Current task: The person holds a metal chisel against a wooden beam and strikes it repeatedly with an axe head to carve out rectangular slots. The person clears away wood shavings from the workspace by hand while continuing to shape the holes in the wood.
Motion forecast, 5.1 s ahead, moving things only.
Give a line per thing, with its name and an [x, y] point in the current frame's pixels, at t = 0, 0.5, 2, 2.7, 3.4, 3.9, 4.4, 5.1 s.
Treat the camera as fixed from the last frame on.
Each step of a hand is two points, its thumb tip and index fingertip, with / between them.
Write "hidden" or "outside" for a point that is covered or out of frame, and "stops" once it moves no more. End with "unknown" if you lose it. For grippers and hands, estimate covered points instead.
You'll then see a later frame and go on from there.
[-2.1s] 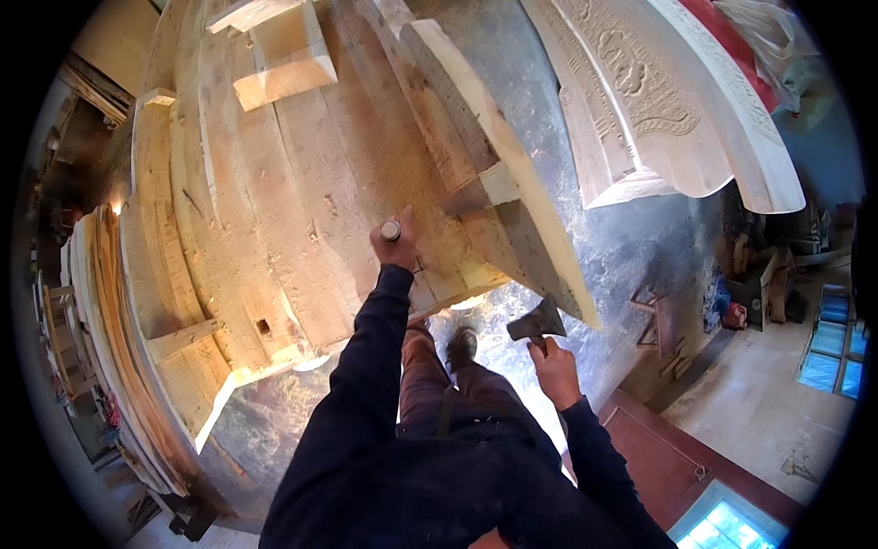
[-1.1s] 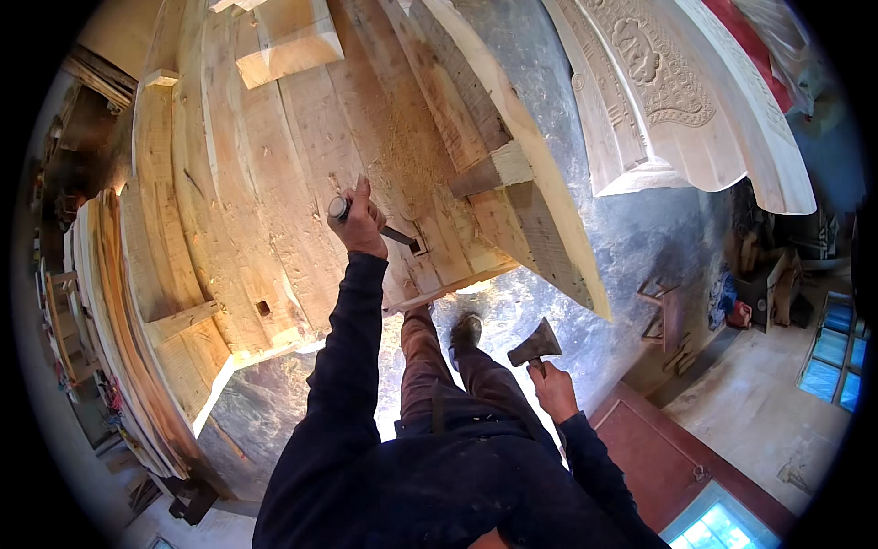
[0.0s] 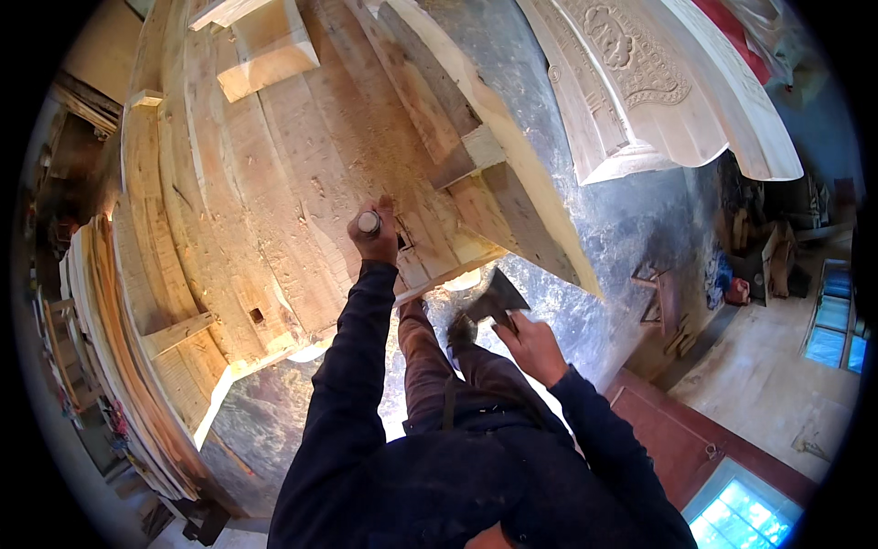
metal chisel with round handle: [370, 224] [377, 239] [375, 223] [383, 286] [375, 229] [379, 228] [383, 227] hidden
short-handled axe: [495, 301] [430, 233] [469, 260] [542, 356] [533, 352] [450, 271] [440, 141] [394, 213]
left hand: [384, 199]/[381, 224] [395, 221]/[389, 217] [397, 204]/[396, 216] [394, 208]/[372, 231] [362, 190]/[360, 216] [404, 218]/[398, 236] [403, 208]/[399, 219] [408, 209]/[405, 214]
right hand: [499, 328]/[510, 325] [418, 274]/[423, 245] [471, 296]/[476, 287] [536, 375]/[543, 382] [531, 375]/[540, 379] [441, 303]/[448, 291] [420, 218]/[429, 203] [415, 232]/[430, 225]

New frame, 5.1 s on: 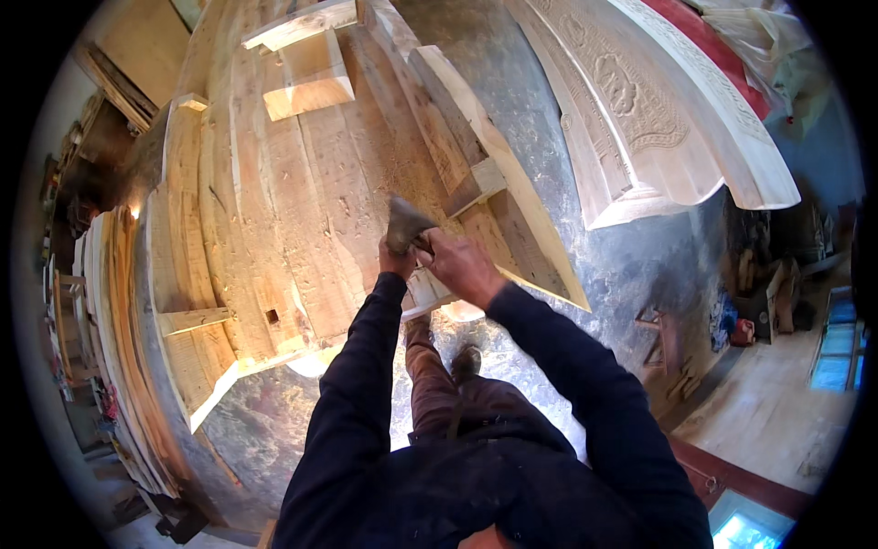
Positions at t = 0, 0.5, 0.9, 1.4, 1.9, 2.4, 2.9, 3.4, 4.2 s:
metal chisel with round handle: hidden hidden hidden hidden [396, 266] [404, 258] [385, 236] [379, 260] [329, 437]
short-handled axe: [407, 226] [418, 229] [396, 242] [412, 241] [536, 356] [536, 386] [538, 391] [537, 409] [539, 400]
left hand: [419, 235]/[416, 239] [411, 234]/[413, 229] [408, 243]/[408, 236] [408, 241]/[408, 238] [415, 251]/[414, 266] [409, 235]/[407, 256] [400, 222]/[394, 241] [416, 208]/[396, 223] [356, 428]/[346, 436]
right hand: [424, 243]/[437, 239] [417, 249]/[428, 239] [414, 261]/[426, 253] [423, 271]/[431, 263] [532, 380]/[539, 384] [528, 403]/[535, 412] [529, 412]/[533, 426] [528, 436]/[528, 432] [539, 412]/[542, 422]

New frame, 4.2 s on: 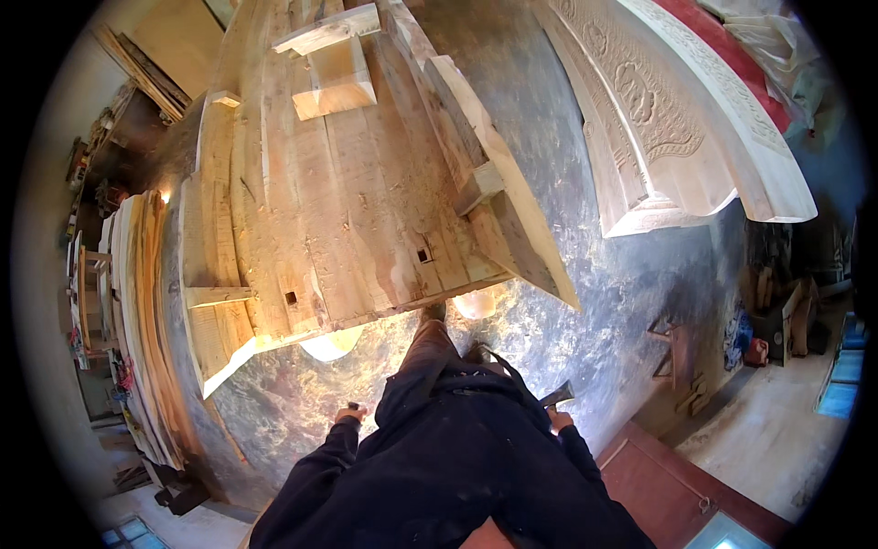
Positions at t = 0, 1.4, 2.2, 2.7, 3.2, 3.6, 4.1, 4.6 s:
metal chisel with round handle: [353, 408] [417, 237] [435, 281] [440, 283] [431, 257] [429, 251] [426, 245] [445, 272]
short-handled axe: [556, 397] [560, 407] [502, 350] [484, 304] [445, 254] [447, 279] [470, 225] [477, 266]
left hand: [378, 402]/[369, 409] [417, 207]/[414, 219] [460, 289]/[448, 289] [462, 272]/[448, 277] [447, 247]/[444, 251] [444, 250]/[445, 252] [441, 238]/[439, 243] [462, 262]/[449, 270]
right hand: [554, 409]/[556, 420] [547, 420]/[553, 426] [498, 359]/[504, 354] [483, 324]/[490, 317] [448, 275]/[458, 266] [438, 287]/[447, 277] [417, 250]/[427, 247] [472, 287]/[483, 287]

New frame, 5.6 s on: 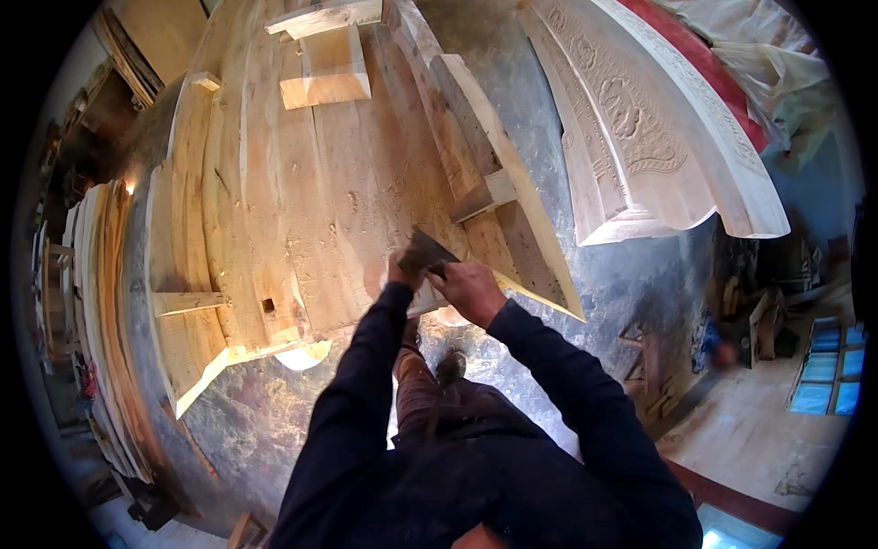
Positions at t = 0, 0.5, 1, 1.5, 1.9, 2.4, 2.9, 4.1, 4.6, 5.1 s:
metal chisel with round handle: [408, 261] [402, 245] [396, 227] [388, 250] [396, 240] [422, 297] [428, 298] [422, 277] [423, 278] [424, 284]
short-handled axe: [427, 254] [473, 221] [488, 302] [531, 386] [515, 368] [514, 381] [504, 349] [511, 357] [505, 351] [464, 313]
left hand: [435, 265]/[434, 260] [419, 243]/[419, 238] [412, 215]/[405, 234] [404, 200]/[385, 218] [388, 201]/[383, 224] [438, 284]/[432, 292] [453, 287]/[434, 295] [470, 279]/[452, 288] [464, 278]/[445, 287] [452, 271]/[434, 284]
right hand: [436, 280]/[449, 277] [446, 252]/[451, 239] [488, 334]/[487, 323] [528, 401]/[536, 409] [516, 386]/[527, 391] [513, 398]/[522, 401] [489, 362]/[494, 356] [502, 374]/[511, 375] [497, 366]/[500, 361] [461, 328]/[468, 326]

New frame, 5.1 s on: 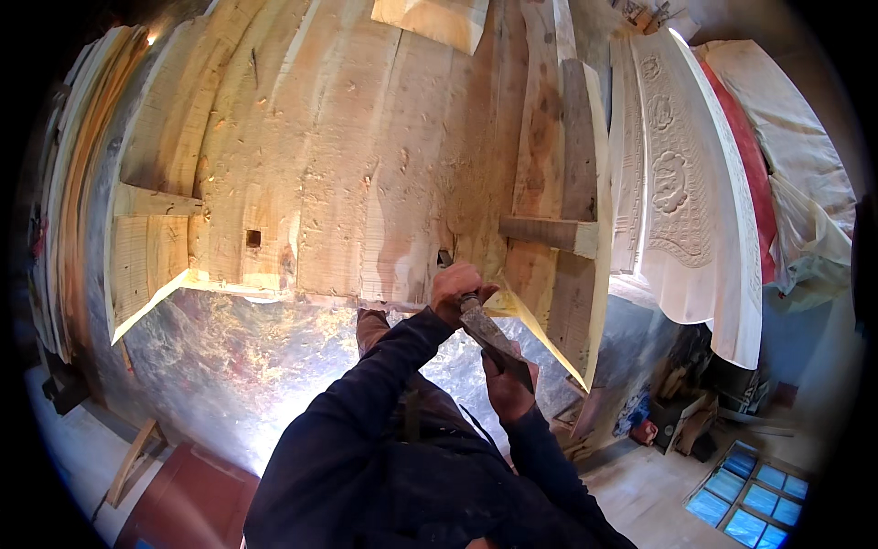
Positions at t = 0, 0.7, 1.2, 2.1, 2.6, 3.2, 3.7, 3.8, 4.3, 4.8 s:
metal chisel with round handle: [461, 291] [460, 295] [455, 259] hidden hidden [452, 252] [436, 240] [441, 239] hidden hidden
short-handled axe: [495, 343] [511, 324] [628, 340] [491, 303] [526, 315] [628, 348] [561, 265] [592, 315] [520, 335] [485, 280]
left hand: [497, 291]/[472, 295] [495, 283]/[472, 286] [482, 266]/[466, 268] [465, 258]/[458, 251] [466, 251]/[470, 246] [475, 253]/[466, 260] [458, 241]/[452, 240] [458, 239]/[452, 240] [471, 290]/[468, 288] [459, 249]/[465, 244]
right hand: [486, 358]/[494, 357] [492, 340]/[500, 338] [589, 369]/[574, 361] [489, 333]/[502, 321] [515, 340]/[526, 328] [586, 371]/[570, 359] [527, 320]/[523, 307] [536, 333]/[531, 316] [502, 357]/[506, 354] [492, 313]/[505, 302]

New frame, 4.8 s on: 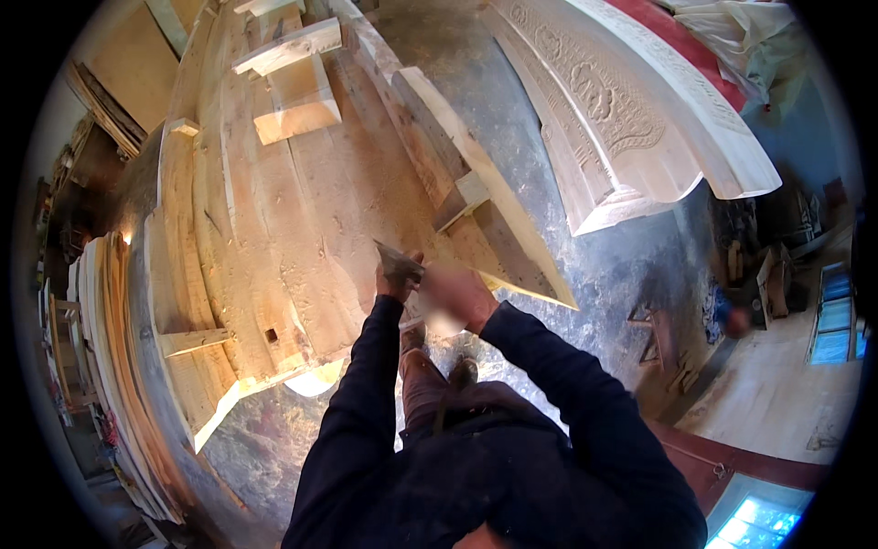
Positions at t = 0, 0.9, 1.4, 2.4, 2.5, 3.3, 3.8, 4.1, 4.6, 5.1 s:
metal chisel with round handle: hidden [370, 238] [374, 248] hidden hidden [394, 262] [377, 254] [377, 247] [362, 239] [368, 247]
short-handled axe: [399, 266] [519, 342] [509, 374] [419, 304] [407, 276] [440, 204] [496, 308] [527, 367] [522, 374] [520, 360]
left hand: [409, 261]/[414, 254] [384, 216]/[382, 223] [369, 203]/[362, 228] [408, 267]/[405, 280] [407, 264]/[405, 271] [405, 250]/[401, 257] [403, 252]/[398, 260] [391, 222]/[391, 236] [359, 193]/[351, 216] [353, 211]/[352, 235]
right hand: [420, 287]/[430, 273] [520, 367]/[524, 366] [514, 401]/[517, 400] [429, 323]/[434, 317] [419, 300]/[426, 295] [408, 252]/[412, 256] [497, 334]/[504, 333] [528, 385]/[539, 387] [523, 393]/[537, 399] [524, 379]/[538, 385]

